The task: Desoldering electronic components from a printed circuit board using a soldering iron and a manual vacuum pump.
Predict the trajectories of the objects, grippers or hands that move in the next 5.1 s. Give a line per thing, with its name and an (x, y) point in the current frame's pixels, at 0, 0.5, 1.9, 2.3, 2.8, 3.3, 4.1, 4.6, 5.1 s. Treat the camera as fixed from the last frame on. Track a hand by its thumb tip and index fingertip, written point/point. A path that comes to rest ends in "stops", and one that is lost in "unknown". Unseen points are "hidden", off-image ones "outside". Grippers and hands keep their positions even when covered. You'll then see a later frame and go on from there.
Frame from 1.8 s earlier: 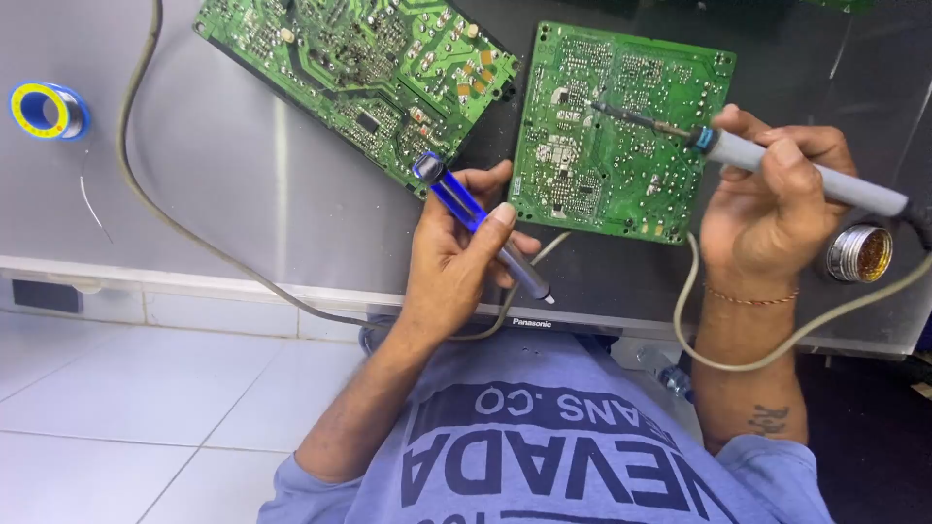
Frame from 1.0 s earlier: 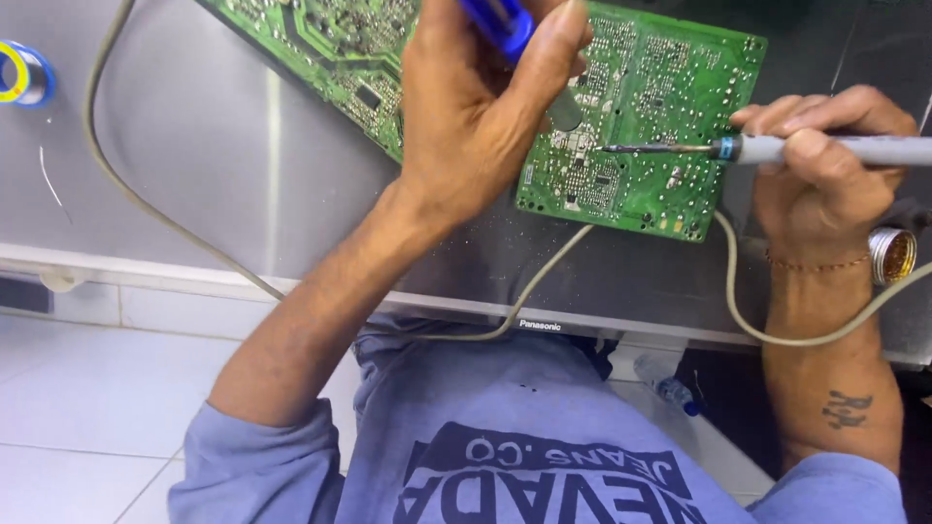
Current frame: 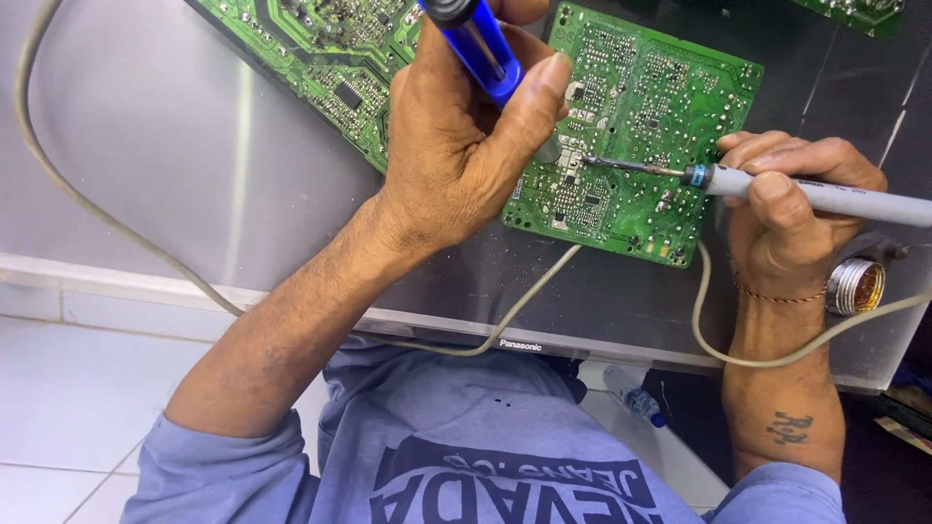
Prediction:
blue and silver desoldering pump: (505, 84) (508, 88) (511, 91) (505, 84) (506, 85) (511, 87) (512, 85) (513, 82) (153, 226)
left hand: (560, 70)/(534, 11) (560, 77)/(536, 17) (560, 81)/(537, 16) (559, 81)/(539, 17) (561, 79)/(544, 19) (564, 74)/(540, 11) (563, 75)/(541, 18) (563, 73)/(533, 28) (110, 81)/(57, 12)
right hand: (759, 178)/(762, 174) (757, 183)/(763, 173) (757, 183)/(760, 175) (757, 186)/(759, 175) (764, 184)/(766, 177) (760, 179)/(762, 173) (754, 183)/(760, 175) (780, 184)/(779, 173) unknown

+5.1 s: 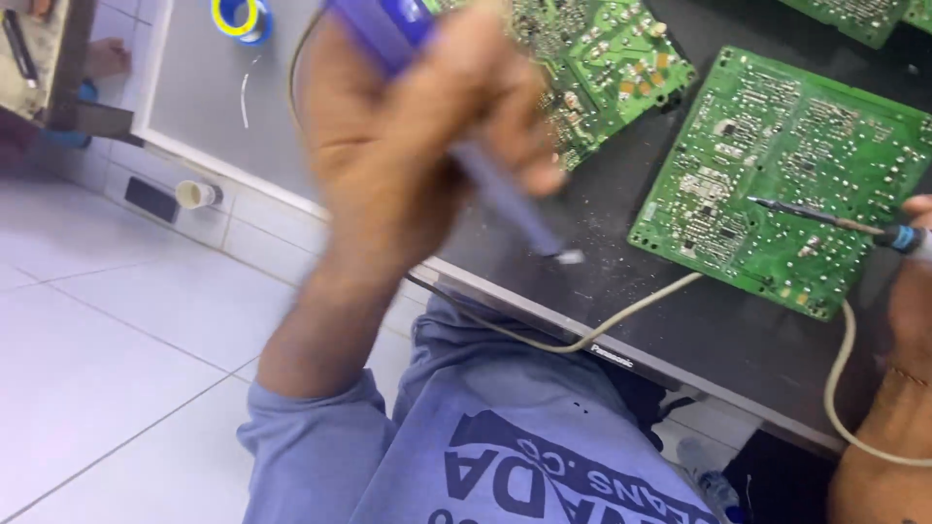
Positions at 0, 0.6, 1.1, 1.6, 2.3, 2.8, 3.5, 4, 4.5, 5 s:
grey soldering iron: (931, 249) (930, 249) outside (929, 247) (922, 246) (914, 244) stops
blue and silver desoldering pump: (454, 134) (213, 27) (224, 142) (554, 221) (659, 151) (686, 113) (673, 131) (668, 134) stops
blue and yellow solder wire spool: (240, 16) (250, 22) (275, 92) (578, 214) hidden hidden hidden hidden hidden hidden
left hand: (475, 42)/(465, 2) (261, 37)/(229, 6) (324, 122)/(294, 73) (625, 230)/(606, 204) (698, 138)/(713, 110) (720, 118)/(726, 79) (689, 105)/(710, 89) (685, 119)/(710, 91) stops

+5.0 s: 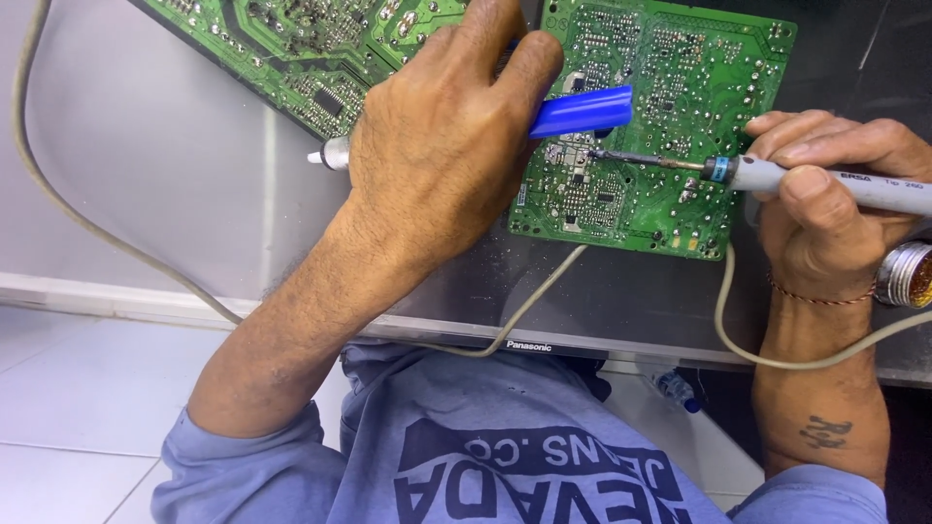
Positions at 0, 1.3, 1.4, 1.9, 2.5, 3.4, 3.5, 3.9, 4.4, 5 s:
left hand: (506, 91)/(526, 66) (508, 90)/(524, 72) (507, 90)/(525, 72) (510, 101)/(529, 73) (512, 113)/(525, 70) (512, 106)/(523, 72) (510, 107)/(527, 69) (510, 92)/(527, 71) (511, 97)/(528, 68) (518, 97)/(529, 72)

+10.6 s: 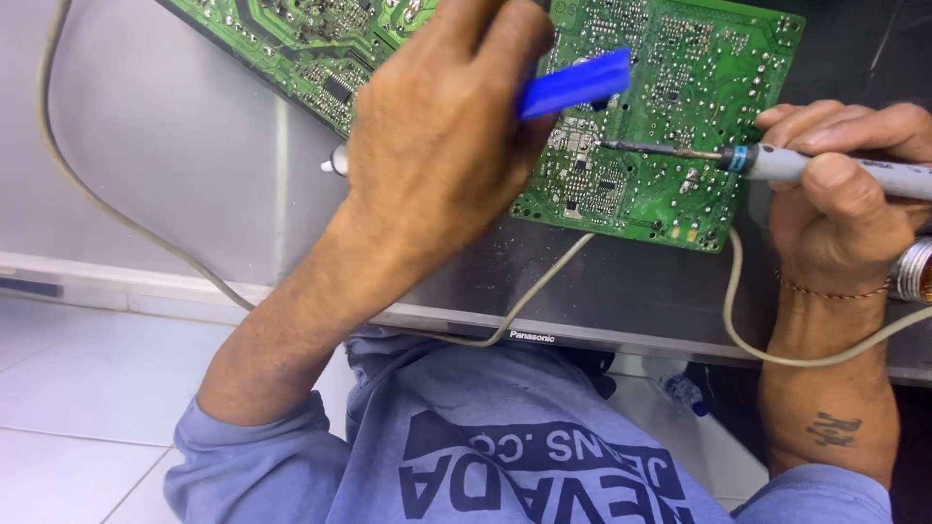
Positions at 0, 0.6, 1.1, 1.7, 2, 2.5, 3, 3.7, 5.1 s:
grey soldering iron: (789, 166) (806, 150) (773, 156) (777, 158) (777, 161) (791, 164) (785, 166) (739, 197) (736, 202)
blue and silver desoldering pump: (498, 109) (380, 243) (424, 228) (424, 232) (375, 248) (396, 239) (449, 243) (463, 233) (469, 230)
blue and yellow solder wire spool: hidden (411, 217) (441, 224) (443, 216) (408, 234) (450, 244) (479, 235) hidden hidden
left hand: (532, 102)/(528, 42) (469, 223)/(433, 173) (497, 224)/(451, 186) (489, 227)/(462, 186) (435, 231)/(427, 222) (459, 223)/(461, 230) (522, 230)/(512, 244) (490, 218)/(481, 203) (490, 219)/(477, 203)
right hand: (815, 169)/(817, 149) (823, 160)/(848, 122) (796, 167)/(806, 147) (800, 168)/(815, 145) (801, 176)/(817, 148) (818, 181)/(834, 147) (813, 188)/(824, 151) (759, 206)/(779, 181) (756, 211)/(772, 185)

